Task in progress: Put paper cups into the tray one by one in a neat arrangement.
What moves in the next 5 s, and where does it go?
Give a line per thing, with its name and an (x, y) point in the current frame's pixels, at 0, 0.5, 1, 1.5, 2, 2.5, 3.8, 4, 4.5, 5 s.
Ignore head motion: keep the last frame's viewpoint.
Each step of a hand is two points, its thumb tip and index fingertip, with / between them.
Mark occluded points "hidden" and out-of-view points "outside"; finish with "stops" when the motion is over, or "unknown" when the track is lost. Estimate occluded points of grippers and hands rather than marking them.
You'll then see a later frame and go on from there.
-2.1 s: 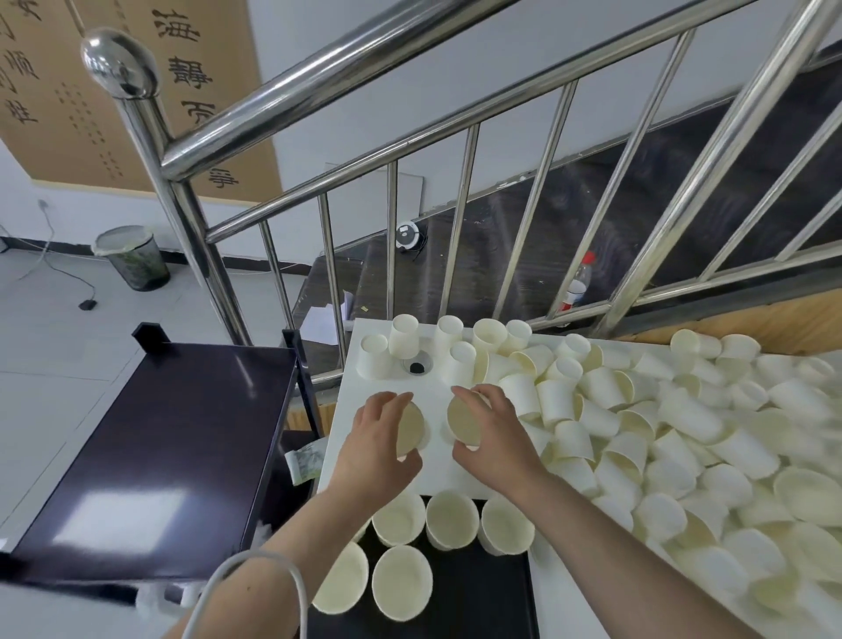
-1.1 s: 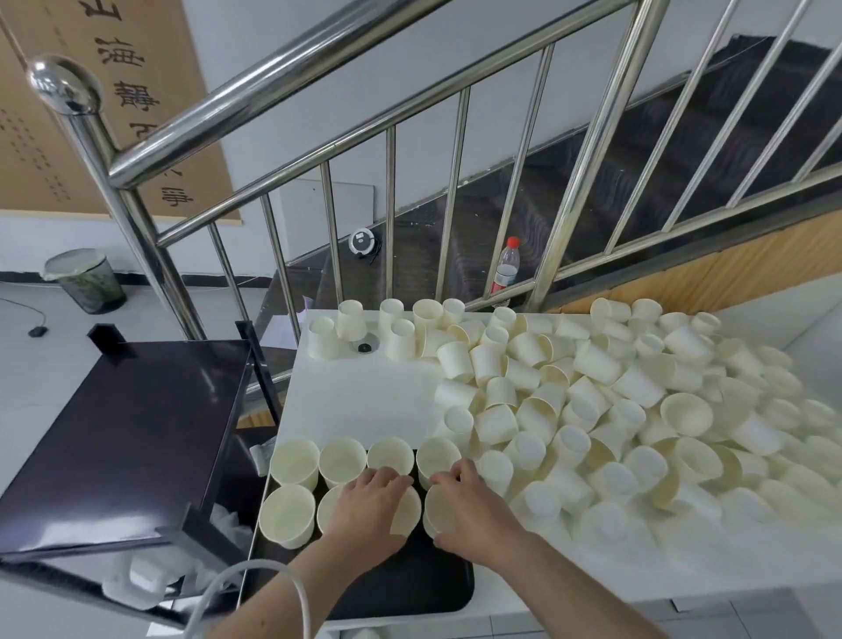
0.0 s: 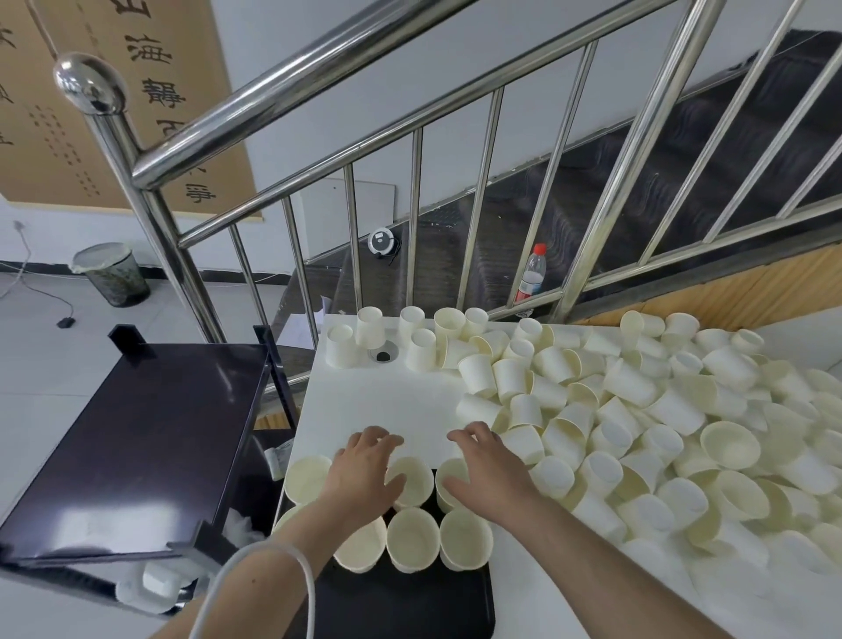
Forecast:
white paper cup: (341, 345) (341, 345) (341, 345) (349, 349) (389, 382) (379, 397) (348, 398) (348, 396) (358, 377) (333, 389)
white paper cup: (421, 350) (421, 350) (421, 350) (421, 350) (421, 350) (421, 350) (413, 353) (410, 353) (387, 365) (400, 391)
left hand: (405, 470)/(402, 431) (362, 392)/(355, 361) (341, 350)/(347, 318) (352, 358)/(348, 341) (378, 373)/(364, 355) (383, 407)/(380, 364) (356, 406)/(345, 362) (360, 400)/(346, 359) (383, 373)/(366, 335) (389, 399)/(380, 352)
right hand: (444, 470)/(447, 425) (395, 405)/(400, 379) (392, 392)/(396, 371) (397, 397)/(401, 378) (398, 392)/(408, 382) (390, 400)/(376, 403) (414, 349)/(421, 351) (412, 345)/(420, 345) (405, 346)/(395, 356) (413, 380)/(402, 370)

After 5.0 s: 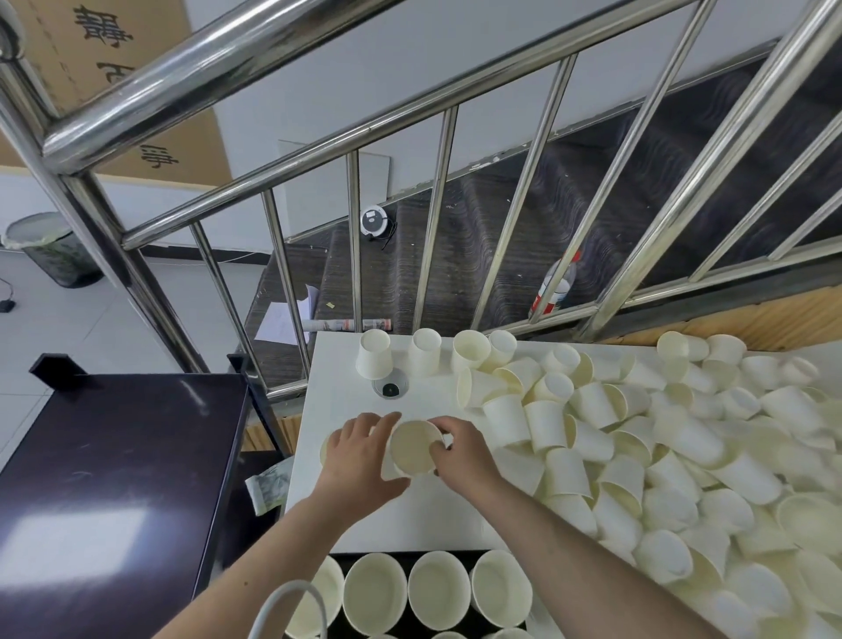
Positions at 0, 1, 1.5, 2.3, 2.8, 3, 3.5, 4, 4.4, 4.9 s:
white paper cup: (334, 451) (325, 483) (302, 557) (323, 572) (314, 583) stops
white paper cup: (417, 448) (405, 477) (386, 568) (371, 576) (376, 580) stops
white paper cup: (374, 354) (374, 354) (374, 354) (374, 354) (374, 354) (374, 354) (374, 354) (374, 354) (364, 361) (368, 398)
left hand: (410, 473)/(396, 406) (343, 505)/(324, 436) (325, 605)/(304, 513) (332, 610)/(319, 534) (343, 563)/(323, 500) (352, 515)/(339, 462) (367, 453)/(357, 417) (350, 428)/(340, 399) (351, 425)/(340, 397) (368, 433)/(320, 373)
right hand: (437, 442)/(422, 426) (393, 508)/(384, 443) (373, 634)/(355, 537) (370, 616)/(370, 551) (374, 563)/(373, 508) (393, 509)/(396, 464) (393, 403)/(396, 365) (372, 369)/(367, 342) (377, 364)/(381, 362) (386, 390)/(385, 401)

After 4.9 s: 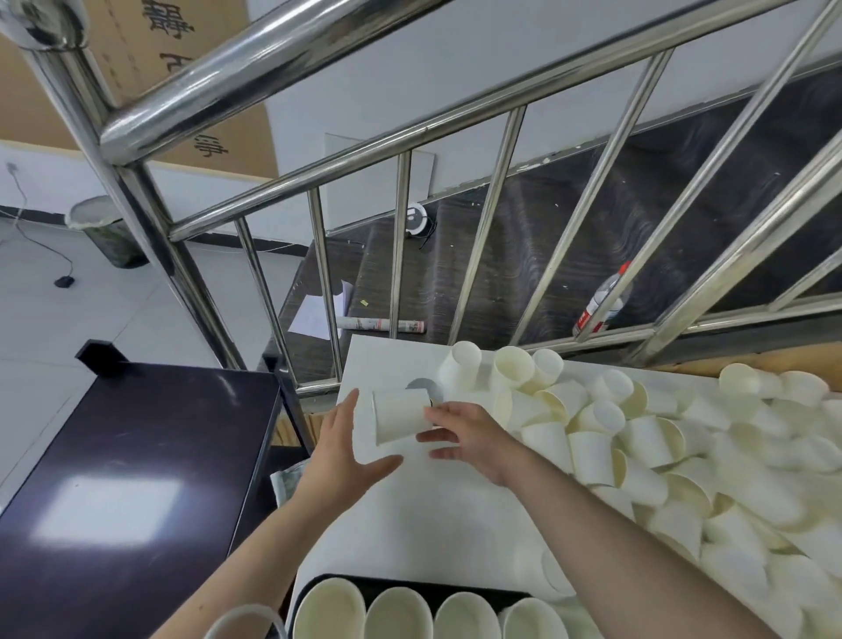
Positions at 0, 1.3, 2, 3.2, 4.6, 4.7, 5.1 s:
white paper cup: (401, 414) (390, 475) (392, 465) (396, 473) (481, 620) (479, 622) (472, 617)
white paper cup: (460, 365) (452, 366) (446, 392) (468, 475) (542, 604) (534, 611) (516, 616)
left hand: (400, 454)/(354, 385) (411, 492)/(398, 422) (422, 468)/(394, 400) (410, 489)/(414, 435) outside/(505, 577) outside/(502, 579) outside/(488, 578)
right hand: (422, 409)/(419, 419) (456, 369)/(455, 339) (467, 371)/(459, 359) (468, 479)/(490, 443) outside/(535, 564) outside/(533, 567) outside/(531, 589)

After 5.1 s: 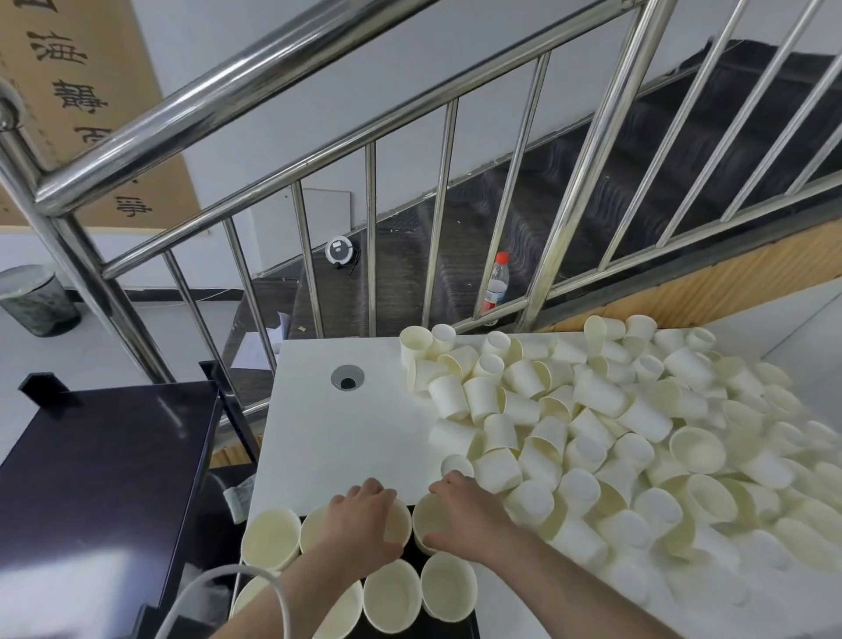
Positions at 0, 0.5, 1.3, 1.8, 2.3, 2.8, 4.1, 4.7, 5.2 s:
white paper cup: (447, 397) (447, 397) (447, 397) (440, 392) (437, 388) (382, 419) (374, 440) (341, 427) (277, 493)
white paper cup: (453, 437) (453, 437) (453, 437) (453, 437) (453, 437) (453, 437) (449, 422) (409, 413) (342, 497)
left hand: (399, 538)/(398, 485) (400, 540)/(402, 484) (386, 437)/(380, 413) (396, 431)/(389, 410) (418, 404)/(394, 389) (394, 433)/(374, 394) (384, 448)/(374, 407) (354, 432)/(339, 388) (300, 503)/(278, 445)
right hand: (429, 535)/(432, 488) (431, 533)/(432, 490) (449, 408)/(453, 386) (436, 399)/(454, 368) (431, 402)/(445, 361) (453, 410)/(463, 393) (435, 431)/(440, 395) (396, 427)/(390, 385) (329, 521)/(313, 466)

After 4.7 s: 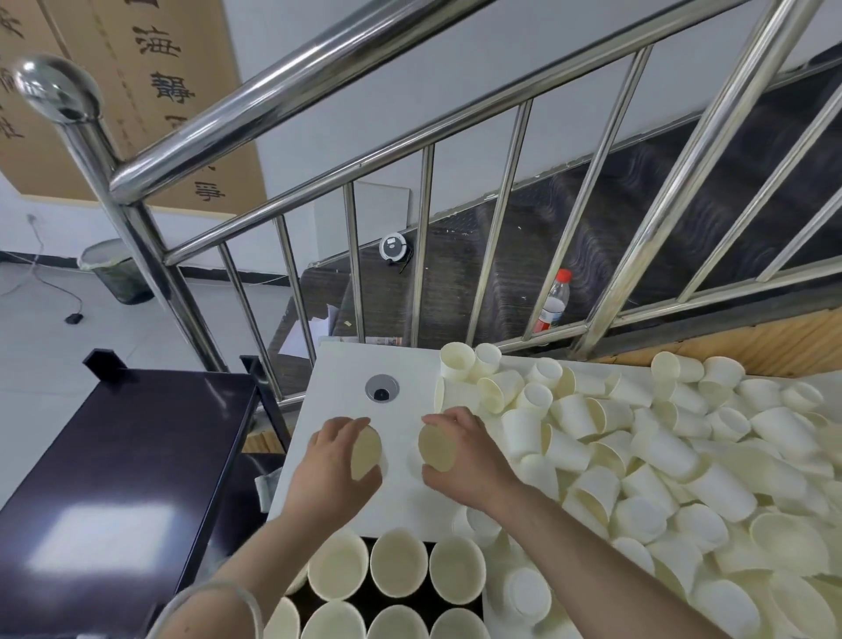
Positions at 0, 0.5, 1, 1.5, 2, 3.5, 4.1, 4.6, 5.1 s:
white paper cup: (363, 452) (288, 517) (281, 541) (283, 554) (284, 552) (266, 547) stops
white paper cup: (438, 447) (356, 532) (338, 559) stops
white paper cup: (458, 397) (458, 397) (458, 397) (458, 397) (458, 397) (450, 404) (416, 447) (396, 430) (399, 432)
white paper cup: (457, 361) (457, 361) (457, 361) (457, 361) (457, 361) (457, 361) (457, 361) (457, 359) (440, 398)
left hand: (376, 461)/(366, 410) (308, 534)/(296, 465) (298, 564)/(294, 488) (287, 569)/(288, 503) (298, 550)/(293, 494) (412, 439)/(403, 408) (426, 457)/(409, 403) (405, 434)/(387, 389) (408, 438)/(392, 391)
right hand: (422, 462)/(421, 413) (336, 562)/(328, 494) (318, 589)/(310, 516) (331, 589)/(333, 523) (336, 572)/(334, 518) (450, 414)/(458, 399) (440, 451)/(418, 432) (455, 394)/(460, 391) (452, 414)/(450, 414)

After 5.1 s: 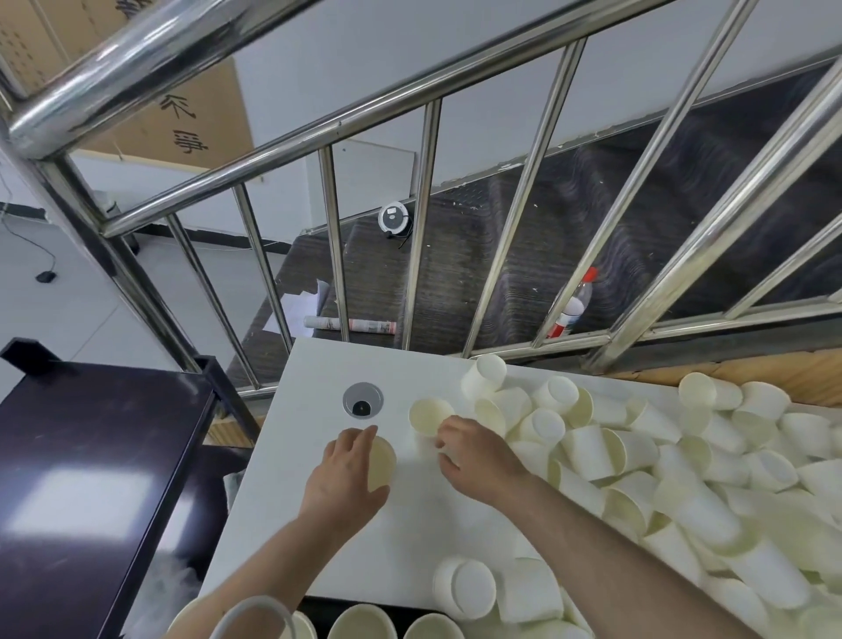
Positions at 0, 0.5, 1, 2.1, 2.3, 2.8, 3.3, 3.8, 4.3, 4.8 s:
white paper cup: (378, 465) (380, 468) (374, 482) (380, 623) (380, 624) (382, 616) (367, 623) stops
white paper cup: (430, 422) (432, 442) (438, 464) (432, 637) outside (429, 635) (435, 637) stops
white paper cup: (464, 586) (464, 586) (464, 586) (464, 586) (464, 586) (464, 586) (464, 586) (453, 581) (445, 534) (399, 483)
left hand: (387, 477)/(371, 415) (388, 483)/(379, 421) (379, 504)/(376, 432) outside/(391, 585) outside/(387, 596) outside/(381, 605) (402, 606)/(408, 544) (403, 588)/(404, 530) (443, 577)/(426, 484) (404, 503)/(400, 430)
right hand: (444, 448)/(441, 444) (426, 468)/(433, 406) (435, 495)/(422, 431) outside/(420, 600) outside/(422, 600) outside/(426, 611) (460, 592)/(478, 547) (452, 569)/(472, 548) (481, 517)/(461, 530) (484, 450)/(502, 422)

